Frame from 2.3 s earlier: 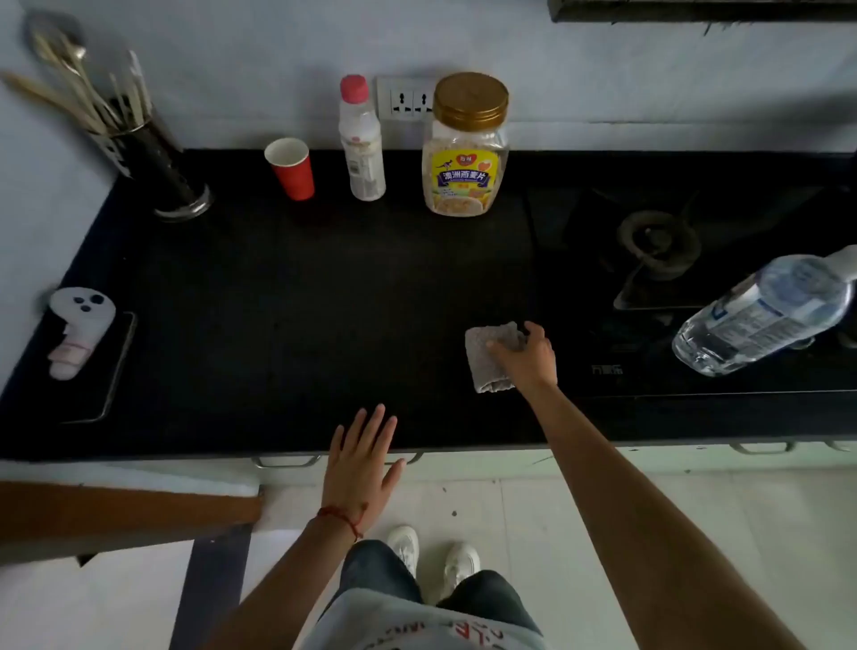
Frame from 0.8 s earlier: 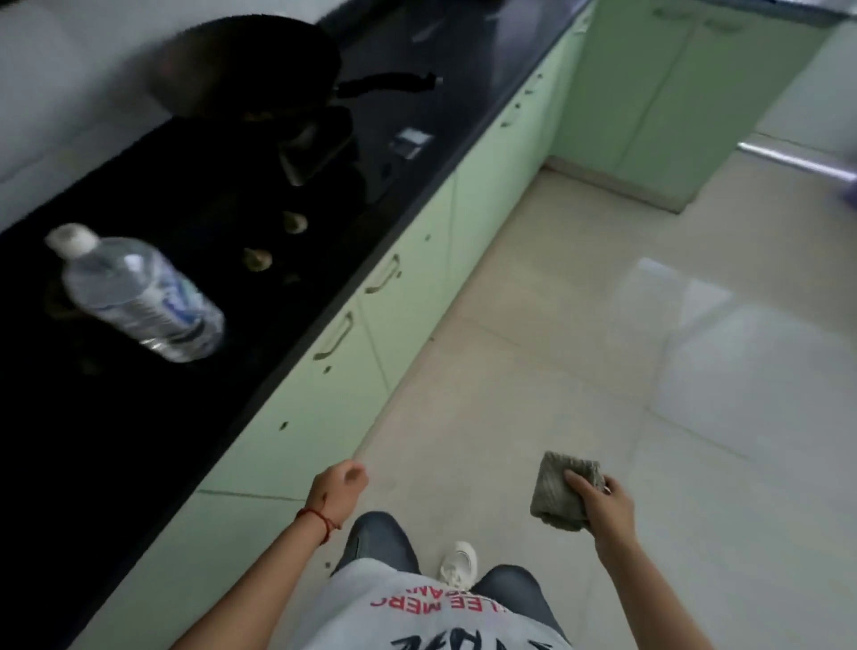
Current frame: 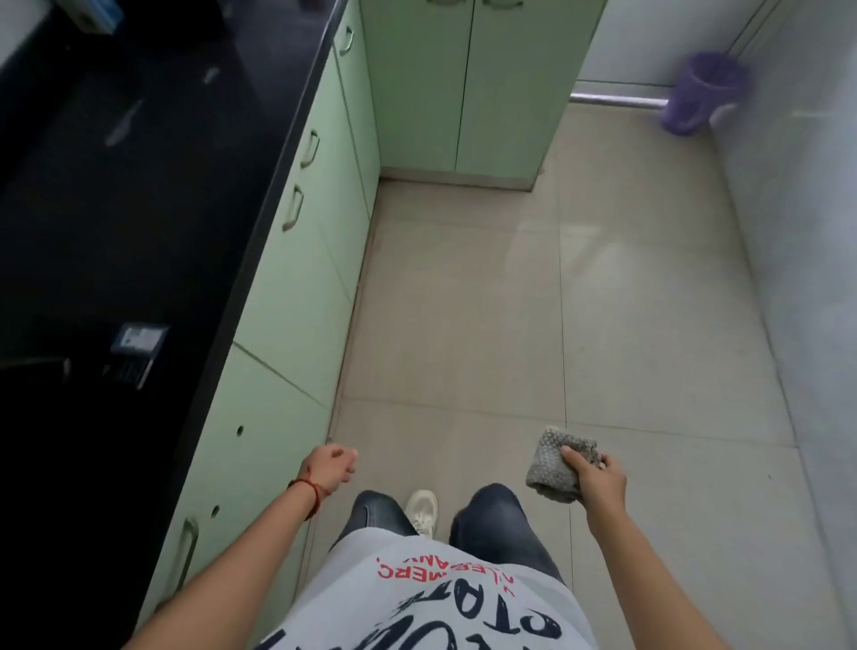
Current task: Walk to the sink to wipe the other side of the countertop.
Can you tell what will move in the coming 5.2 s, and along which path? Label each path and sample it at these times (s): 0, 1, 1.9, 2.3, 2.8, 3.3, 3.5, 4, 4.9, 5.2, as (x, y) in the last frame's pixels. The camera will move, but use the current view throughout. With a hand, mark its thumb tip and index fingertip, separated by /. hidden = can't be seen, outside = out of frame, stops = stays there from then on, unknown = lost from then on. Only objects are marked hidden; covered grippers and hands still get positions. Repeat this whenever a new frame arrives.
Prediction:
gray textured rag: (560, 464) (507, 148) outside outside (224, 55) (204, 61) (193, 62) (131, 85) (93, 114) (110, 118)
left hand: (352, 454)/(356, 464) (377, 182)/(382, 180) (297, 49)/(292, 55) (251, 99)/(224, 112) (247, 121)/(225, 142) (247, 122)/(224, 140) (243, 122)/(225, 141) (196, 154)/(176, 182) stops
right hand: (558, 449)/(572, 452) (503, 136)/(517, 140) outside outside (235, 58)/(218, 58) (219, 68)/(195, 62) (206, 63)/(192, 74) (153, 86)/(131, 92) (109, 111)/(86, 120) (127, 116)/(106, 125)

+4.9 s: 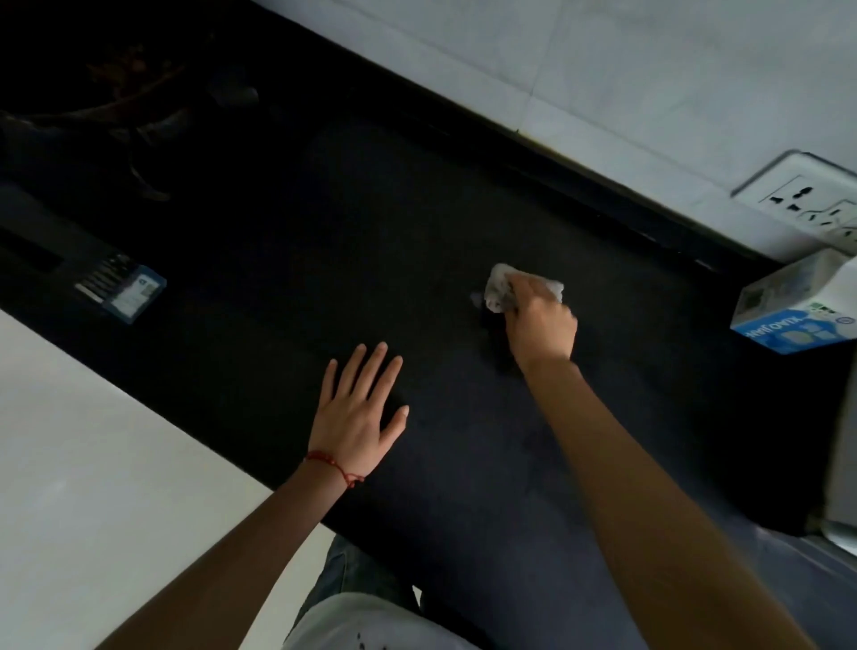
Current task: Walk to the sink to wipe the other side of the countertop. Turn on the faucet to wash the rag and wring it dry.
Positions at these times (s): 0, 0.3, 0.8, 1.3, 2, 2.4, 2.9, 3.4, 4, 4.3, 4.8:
gray textured rag: (520, 288) (498, 309) (479, 269) (473, 299) (505, 338) (520, 371) (615, 484) outside outside outside outside
left hand: (403, 407)/(392, 364) (404, 407)/(393, 364) (404, 407)/(392, 363) (403, 407)/(391, 363) (402, 407)/(391, 364) (402, 406)/(393, 364) (423, 410)/(418, 369) outside outside outside unknown
right hand: (521, 308)/(515, 279) (499, 330)/(488, 302) (476, 290)/(471, 262) (478, 331)/(466, 302) (496, 358)/(494, 327) (515, 398)/(507, 369) (615, 526)/(630, 488) outside outside outside outside

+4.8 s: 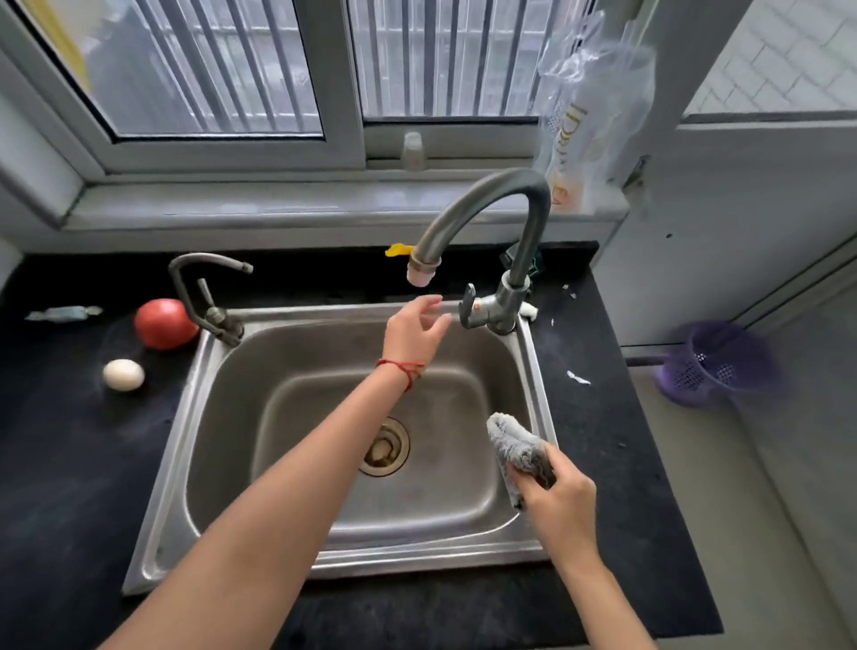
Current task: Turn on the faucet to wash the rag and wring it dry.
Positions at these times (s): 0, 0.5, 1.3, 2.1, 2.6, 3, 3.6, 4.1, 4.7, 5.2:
gray textured rag: (520, 453) (516, 434) (439, 381) (406, 388) (409, 403) (395, 410) (411, 405) (405, 393) (397, 389) (400, 400)
left hand: (447, 316)/(440, 301) (472, 298)/(466, 292) (395, 350)/(406, 358) (389, 385)/(379, 374) (402, 393)/(403, 402) (365, 390)/(369, 399) (414, 395)/(421, 398) (395, 366)/(417, 384) (392, 393)/(400, 382) (408, 362)/(418, 388)
right hand: (509, 465)/(514, 440) (504, 446)/(508, 419) (439, 378)/(441, 364) (405, 371)/(408, 373) (411, 354)/(411, 373) (419, 381)/(426, 394) (407, 346)/(416, 370) (390, 384)/(394, 406) (406, 382)/(408, 375) (381, 353)/(395, 383)

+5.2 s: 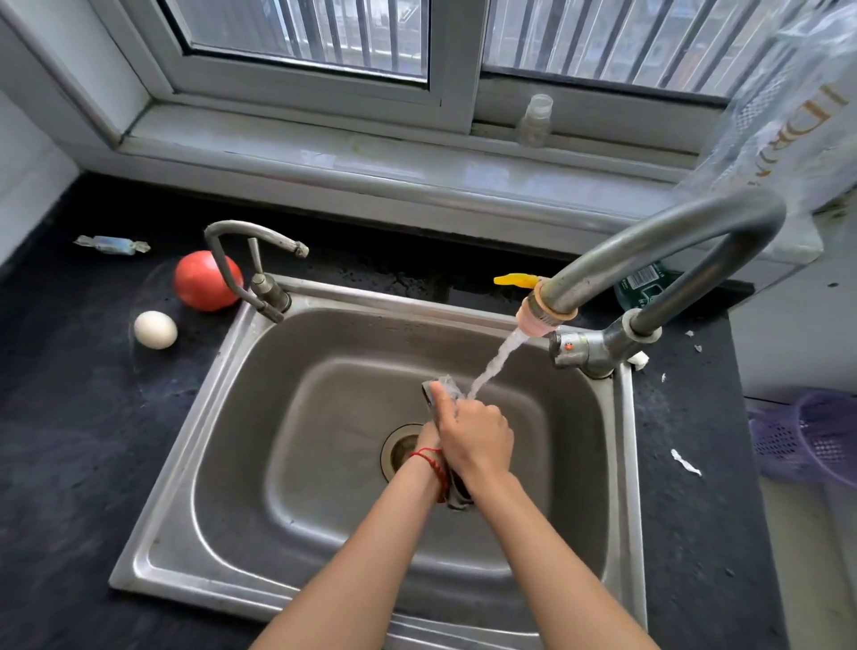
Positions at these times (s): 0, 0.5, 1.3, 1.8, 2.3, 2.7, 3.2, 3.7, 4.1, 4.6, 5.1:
gray textured rag: (451, 436) (466, 436) (467, 435) (446, 450) (458, 430) (461, 427) (466, 434) (454, 428) (458, 414) (465, 420) (463, 427)
left hand: (470, 389)/(475, 425) (467, 410)/(481, 419) (477, 406)/(481, 399) (462, 379)/(489, 389) (452, 413)/(462, 419) (431, 382)/(441, 418) (473, 407)/(480, 400) (465, 378)/(480, 406) (454, 391)/(461, 399) (476, 371)/(480, 389) (456, 387)/(468, 392)
right hand: (441, 377)/(448, 411) (486, 374)/(485, 400) (471, 389)/(467, 403) (433, 406)/(434, 464) (472, 388)/(473, 408) (488, 380)/(471, 403) (462, 392)/(462, 396) (438, 377)/(423, 396) (468, 350)/(469, 379) (479, 378)/(479, 404) (496, 374)/(491, 400)

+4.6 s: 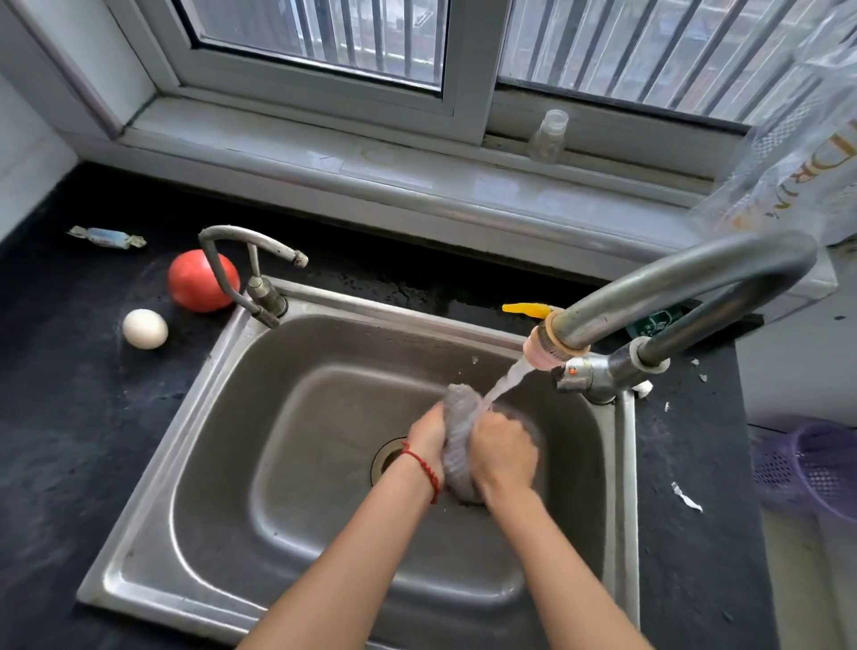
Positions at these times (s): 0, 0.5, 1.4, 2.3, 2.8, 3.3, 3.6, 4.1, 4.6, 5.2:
gray textured rag: (461, 440) (458, 447) (468, 475) (461, 454) (446, 451) (458, 449) (464, 477) (481, 446) (498, 438) (479, 475)
left hand: (475, 389)/(478, 408) (453, 404)/(466, 411) (469, 433)/(481, 445) (448, 409)/(472, 427) (438, 414)/(474, 421) (437, 439)/(444, 372) (455, 435)/(456, 426) (492, 469)/(490, 434) (492, 490)/(496, 448) (427, 396)/(433, 400)
right hand: (477, 398)/(476, 423) (495, 394)/(488, 420) (493, 399)/(493, 423) (587, 358)/(587, 374) (469, 423)/(455, 431) (453, 431)/(445, 418) (471, 470)/(485, 456) (473, 404)/(457, 429) (516, 400)/(485, 397) (503, 404)/(436, 395)

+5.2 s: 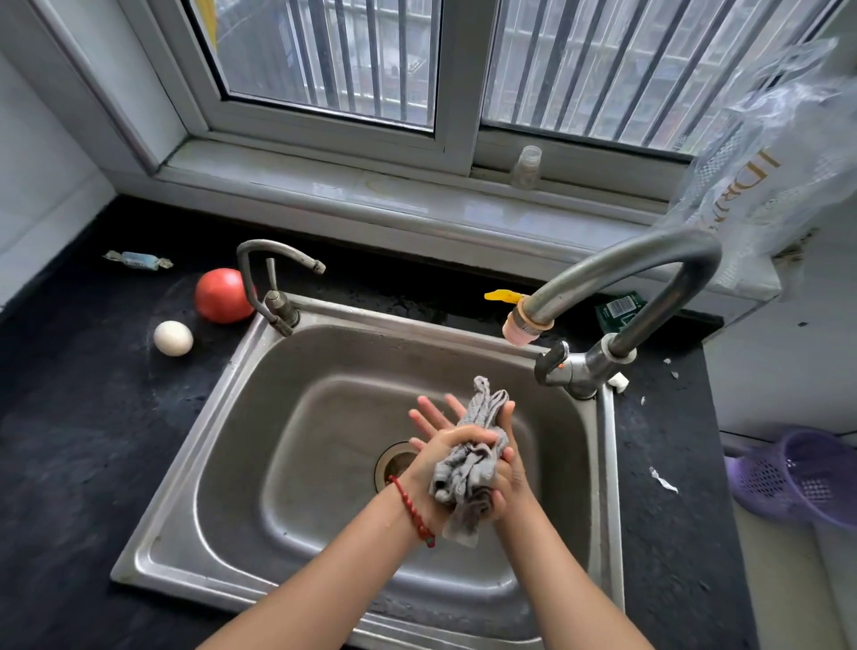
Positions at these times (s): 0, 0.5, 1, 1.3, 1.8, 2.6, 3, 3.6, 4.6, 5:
gray textured rag: (474, 458) (475, 450) (451, 456) (454, 484) (456, 453) (453, 490) (466, 471) (457, 477) (458, 473) (478, 469)
left hand: (426, 389)/(431, 397) (471, 478)/(465, 481) (465, 434)/(469, 468) (469, 440)/(502, 502) (446, 455)/(438, 439) (483, 443)/(494, 492) (465, 514)/(465, 499) (444, 479)/(441, 460) (467, 501)/(453, 494) (472, 515)/(460, 480)
right hand: (492, 391)/(434, 390) (469, 409)/(477, 403) (477, 447)/(484, 393) (479, 410)/(485, 409) (477, 459)/(470, 450) (471, 447)/(476, 431) (487, 414)/(477, 417) (478, 477)/(470, 468) (482, 485)/(467, 443) (460, 422)/(479, 444)

